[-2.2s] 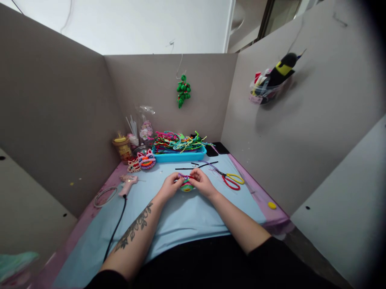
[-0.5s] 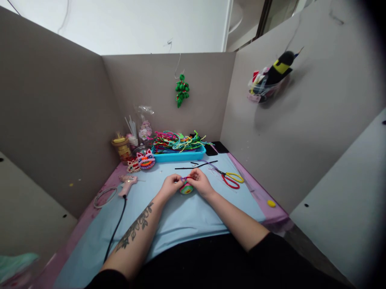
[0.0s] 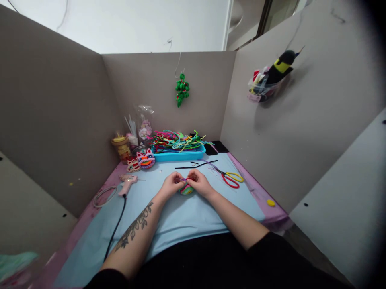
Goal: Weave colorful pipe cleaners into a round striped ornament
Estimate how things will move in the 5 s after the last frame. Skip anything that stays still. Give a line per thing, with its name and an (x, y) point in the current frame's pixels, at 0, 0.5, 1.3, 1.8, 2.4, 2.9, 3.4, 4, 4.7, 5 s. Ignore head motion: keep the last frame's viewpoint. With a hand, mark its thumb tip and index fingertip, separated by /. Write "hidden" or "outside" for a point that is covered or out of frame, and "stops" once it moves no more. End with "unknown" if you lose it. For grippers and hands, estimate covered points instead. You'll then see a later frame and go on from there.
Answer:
round striped pipe cleaner ornament: (186, 187) (185, 188) (187, 186) (187, 186) (187, 188) (187, 188) (186, 187) (189, 181) (187, 183) (183, 175)
right hand: (187, 181)/(190, 178) (186, 183)/(187, 179) (187, 183)/(190, 176) (188, 180)/(190, 175) (187, 181)/(188, 177) (186, 181)/(189, 177) (187, 180)/(190, 174) (191, 174)/(195, 170) (189, 180)/(193, 174) (187, 179)/(190, 166)

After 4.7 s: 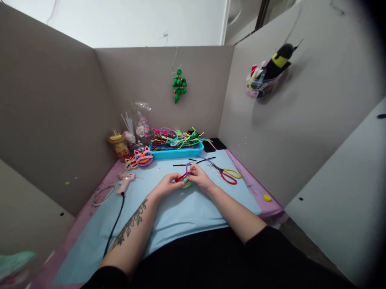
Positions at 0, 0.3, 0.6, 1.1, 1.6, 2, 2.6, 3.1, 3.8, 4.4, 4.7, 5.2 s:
round striped pipe cleaner ornament: (185, 180) (181, 172) (186, 172) (186, 173) (186, 172) (185, 172) (186, 172) (187, 171) (184, 174) (185, 175) (185, 176) (185, 181)
left hand: (185, 183)/(184, 184) (183, 176)/(182, 174) (182, 174)/(184, 173) (182, 176)/(184, 173) (184, 177)/(185, 170) (183, 174)/(182, 168) (183, 175)/(183, 168) (182, 175)/(182, 169) (182, 173)/(181, 176) (188, 180)/(188, 177) (187, 181)/(187, 178) (187, 177)/(184, 181)
right hand: (187, 177)/(191, 171) (185, 176)/(188, 163) (183, 181)/(183, 164) (184, 183)/(182, 167) (183, 180)/(183, 166) (184, 181)/(181, 167) (184, 181)/(182, 166) (184, 180)/(183, 165) (184, 180)/(179, 178) (185, 174)/(186, 174) (187, 172)/(188, 172) (188, 171)/(189, 171)

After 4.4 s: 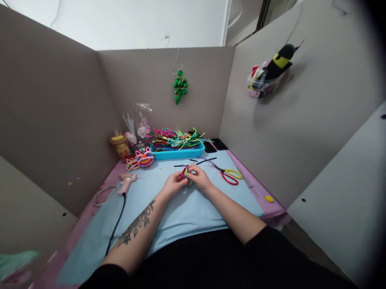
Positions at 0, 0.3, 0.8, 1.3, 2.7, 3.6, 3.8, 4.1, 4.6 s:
left hand: (189, 180)/(189, 177) (189, 182)/(188, 178) (188, 178)/(185, 181) (184, 174)/(183, 179) (182, 174)/(182, 170) (183, 174)/(180, 169) (181, 172)/(177, 167) (178, 170)/(177, 170) (187, 183)/(182, 165)
right hand: (186, 174)/(187, 175) (188, 172)/(189, 173) (189, 171)/(190, 172) (192, 168)/(192, 171) (188, 173)/(188, 161) (186, 174)/(187, 162) (189, 171)/(189, 161) (192, 170)/(191, 164) (186, 179)/(186, 170)

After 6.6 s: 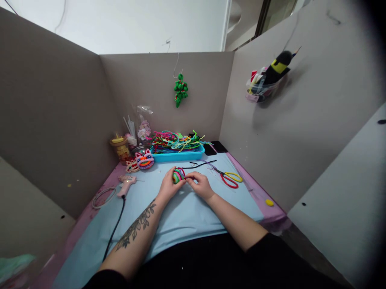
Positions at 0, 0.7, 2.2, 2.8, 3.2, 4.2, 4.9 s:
round striped pipe cleaner ornament: (179, 176) (178, 174) (185, 179) stops
left hand: (183, 181)/(177, 167) (183, 179)/(175, 166) (183, 178)/(181, 181) (184, 178)/(184, 183) stops

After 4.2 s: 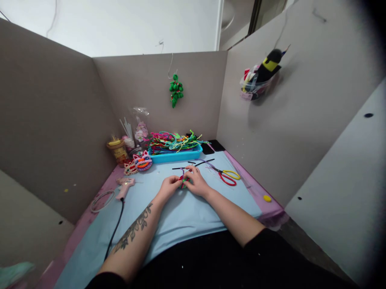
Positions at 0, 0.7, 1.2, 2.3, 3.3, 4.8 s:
left hand: (183, 181)/(182, 184) (183, 182)/(182, 184) (181, 180)/(179, 181) (180, 178)/(178, 181) (183, 183)/(181, 186) (188, 187)/(189, 189)
right hand: (186, 182)/(184, 179) (188, 174)/(190, 175) (187, 180)/(188, 181) (187, 176)/(184, 176) (185, 182)/(183, 183) (185, 177)/(185, 180)

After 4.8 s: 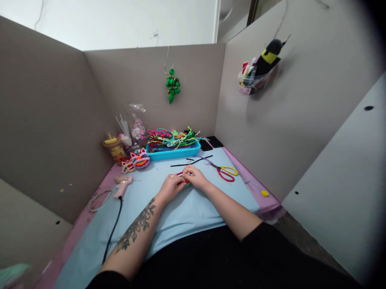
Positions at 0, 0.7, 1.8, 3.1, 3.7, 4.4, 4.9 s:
left hand: (186, 184)/(187, 185) (182, 182)/(181, 180) (176, 176)/(177, 180) (179, 179)/(178, 181) stops
right hand: (183, 174)/(183, 177) (184, 181)/(183, 179) (177, 184)/(179, 183) (183, 175)/(182, 174) (182, 179)/(182, 179) (184, 174)/(184, 174) (184, 177)/(183, 178)

